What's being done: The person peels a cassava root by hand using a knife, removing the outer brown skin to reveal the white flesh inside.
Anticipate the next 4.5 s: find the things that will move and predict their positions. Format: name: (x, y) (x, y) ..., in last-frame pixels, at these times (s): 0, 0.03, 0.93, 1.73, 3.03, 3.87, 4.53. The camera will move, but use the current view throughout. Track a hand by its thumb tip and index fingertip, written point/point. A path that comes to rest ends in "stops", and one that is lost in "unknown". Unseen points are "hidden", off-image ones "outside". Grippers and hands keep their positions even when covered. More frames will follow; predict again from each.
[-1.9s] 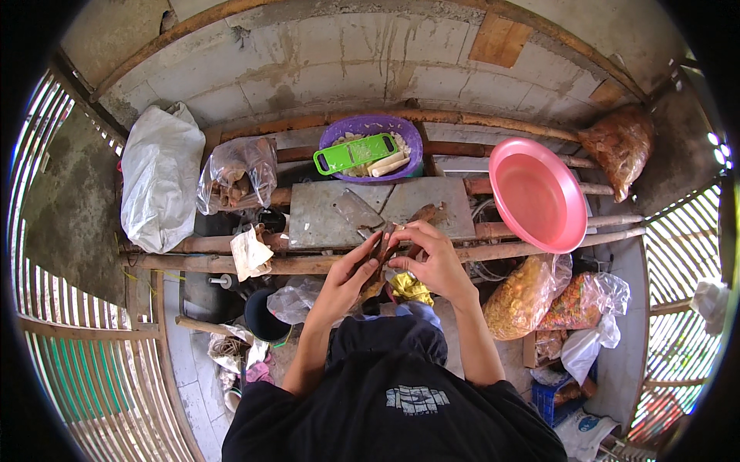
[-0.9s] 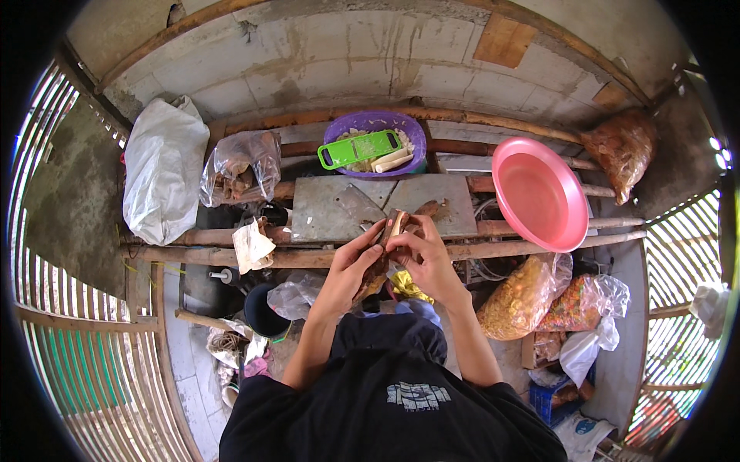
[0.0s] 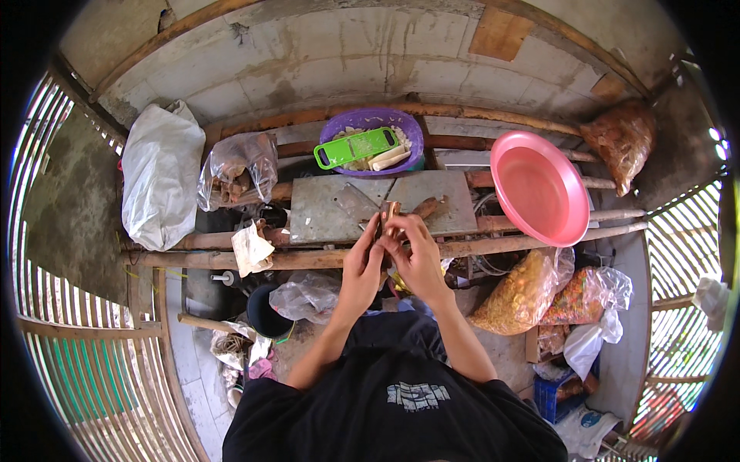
partly peeled cassava root: (386, 230) (386, 229) (385, 228) (382, 223) (377, 226) (376, 228) (370, 233)
curled piece of cassava peel: hidden hidden hidden hidden (396, 210) (396, 217) (391, 229)
left hand: (382, 246)/(380, 219) (383, 248)/(380, 221) (377, 251)/(369, 224) (374, 243)/(367, 216) (368, 229)/(374, 215) (370, 226)/(377, 217) (371, 237)/(363, 220)
right hand: (387, 242)/(391, 229) (388, 240)/(393, 227) (392, 229)/(394, 208) (391, 224)/(389, 237) (395, 216)/(391, 224) (392, 223)/(391, 227) (399, 248)/(384, 231)

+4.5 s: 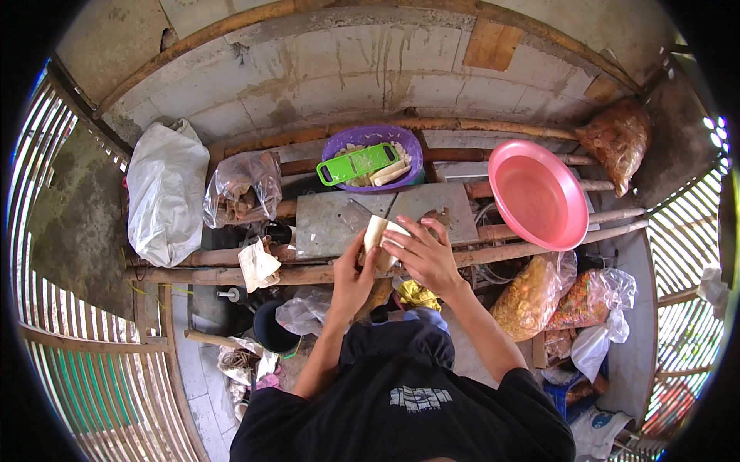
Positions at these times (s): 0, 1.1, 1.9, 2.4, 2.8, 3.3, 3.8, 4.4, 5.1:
partly peeled cassava root: (373, 247) (383, 262) (384, 268) (390, 273) (390, 279) (385, 273) (380, 276) (349, 258) (345, 267)
curled piece of cassava peel: (394, 243) (397, 268) (398, 278) (407, 285) (406, 291) (408, 283) (406, 285) (411, 281) (410, 272)
left hand: (374, 251)/(367, 235) (384, 263)/(388, 254) (380, 265)/(383, 266) (388, 268)/(390, 273) (387, 271)/(391, 276) (379, 263)/(389, 274) (392, 262)/(393, 258) (334, 242)/(342, 239) (359, 266)/(352, 260)
right hand: (403, 261)/(387, 245) (406, 274)/(393, 264) (403, 282)/(393, 272) (407, 286)/(400, 280) (410, 292)/(401, 285) (413, 282)/(406, 273) (407, 280)/(402, 276) (417, 280)/(414, 272) (425, 278)/(414, 259)

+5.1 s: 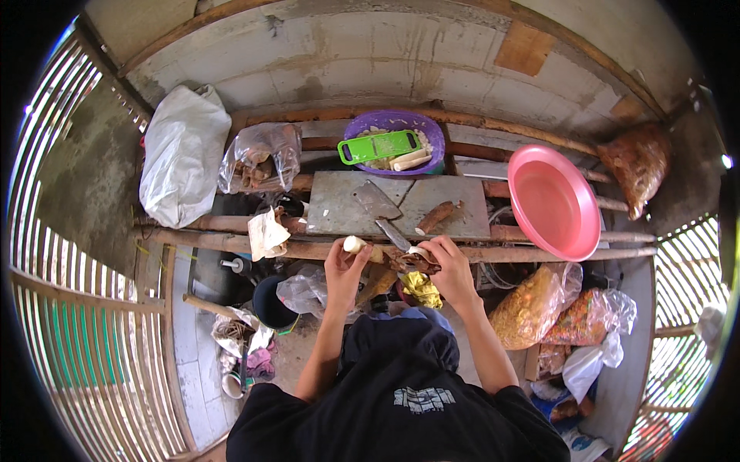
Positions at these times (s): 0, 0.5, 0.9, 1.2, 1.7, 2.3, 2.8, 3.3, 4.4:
partly peeled cassava root: (351, 249) (335, 292) (333, 297) (313, 290) (295, 281) (329, 261) (369, 247) (380, 229) (339, 259)
curled piece of cassava peel: (417, 260) (411, 267) (391, 264) (353, 265) (306, 231) (268, 232) stops
left hand: (366, 251)/(360, 244) (346, 291)/(337, 286) (328, 295)/(321, 292) (312, 289)/(305, 288) (280, 287)/(278, 291) (321, 275)/(303, 272) (361, 271)/(360, 254) (378, 256)/(371, 233) (343, 277)/(335, 264)
right hand: (430, 272)/(422, 251) (409, 279)/(410, 263) (397, 272)/(401, 255) (376, 268)/(379, 252) (346, 242)/(351, 224) (354, 253)/(366, 229) (380, 244)/(383, 218) (383, 239)/(388, 214) (376, 262)/(383, 232)

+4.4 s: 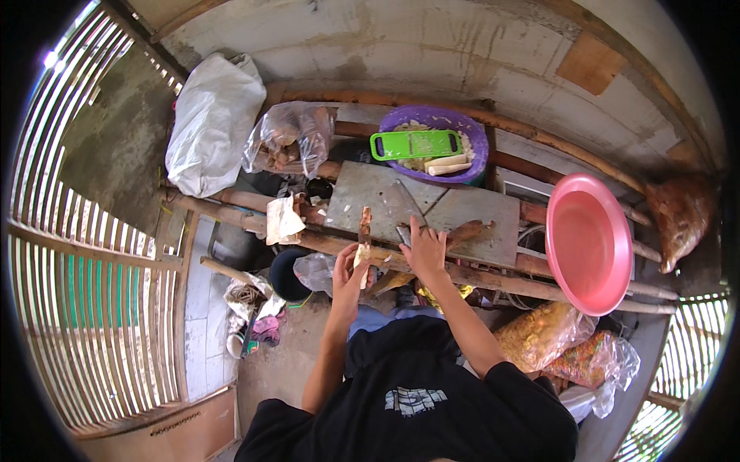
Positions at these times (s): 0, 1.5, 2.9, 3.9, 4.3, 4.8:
partly peeled cassava root: (363, 245) (392, 216) (380, 223) (380, 222) (379, 223) (376, 230)
steel cleaver: (404, 208) (456, 230) (432, 248) (431, 251) stops
left hand: (364, 263)/(359, 248) (391, 240)/(389, 221) (375, 250)/(374, 226) (378, 240)/(377, 220) (375, 243)/(372, 223) (372, 250)/(370, 229)
right hand: (401, 252)/(414, 222) (469, 264)/(488, 241) (461, 265)/(478, 238) (456, 273)/(470, 246) stops

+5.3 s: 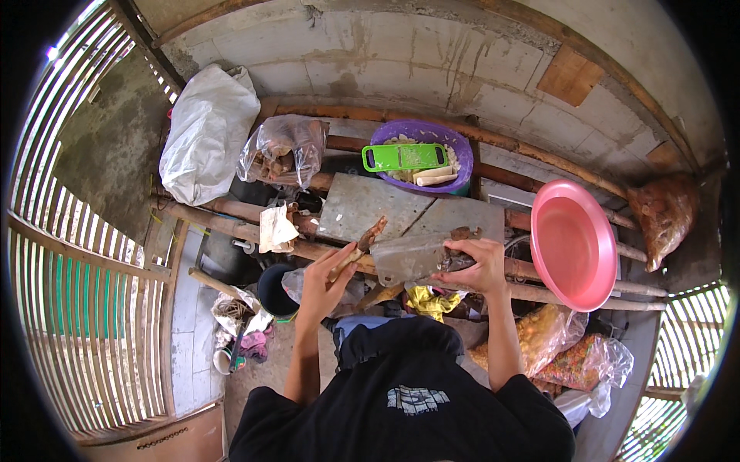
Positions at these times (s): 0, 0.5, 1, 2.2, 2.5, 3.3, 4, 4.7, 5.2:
partly peeled cassava root: (358, 247) (358, 242) (346, 258) (404, 245) (428, 236) (438, 238) (440, 239) (433, 237) (427, 244)
steel cleaver: (416, 260) (431, 224) (390, 230) (390, 215) stops
left hand: (353, 270)/(353, 249) (355, 263)/(353, 246) (342, 268)/(346, 260) (395, 253)/(403, 246) (418, 241)/(419, 238) (431, 241)/(431, 241) (430, 237)/(428, 235) (425, 235)/(424, 238) (418, 242)/(414, 247)
right hand: (438, 278)/(451, 252) (439, 256)/(460, 236) (389, 274)/(398, 250) (398, 279)/(413, 256) (424, 275)/(437, 251) (435, 275)/(447, 252) (432, 271)/(445, 251) (427, 270)/(438, 250) (421, 275)/(432, 257)

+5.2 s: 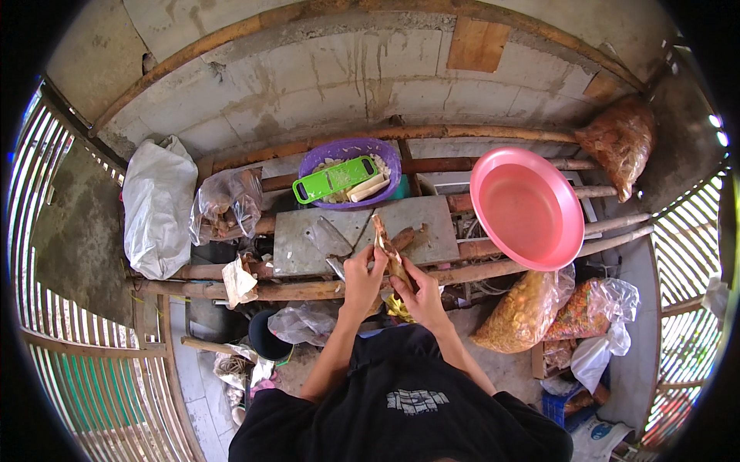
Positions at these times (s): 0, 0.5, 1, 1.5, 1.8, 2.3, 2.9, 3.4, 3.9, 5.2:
left hand: (381, 253)/(379, 259) (381, 252)/(380, 257) (376, 247)/(376, 256) (372, 247)/(375, 255) (369, 247)/(374, 255) (369, 243)/(372, 252) (372, 249)/(373, 254) (374, 254)/(377, 253) (367, 253)/(370, 248) (387, 262)/(384, 248)
right hand: (393, 283)/(399, 263) (394, 283)/(398, 263) (392, 284)/(393, 262) (392, 285)/(391, 264) (395, 285)/(387, 268) (388, 279)/(396, 256) (393, 272)/(394, 252) (391, 273)/(392, 257) (389, 273)/(393, 258) (399, 262)/(400, 259)

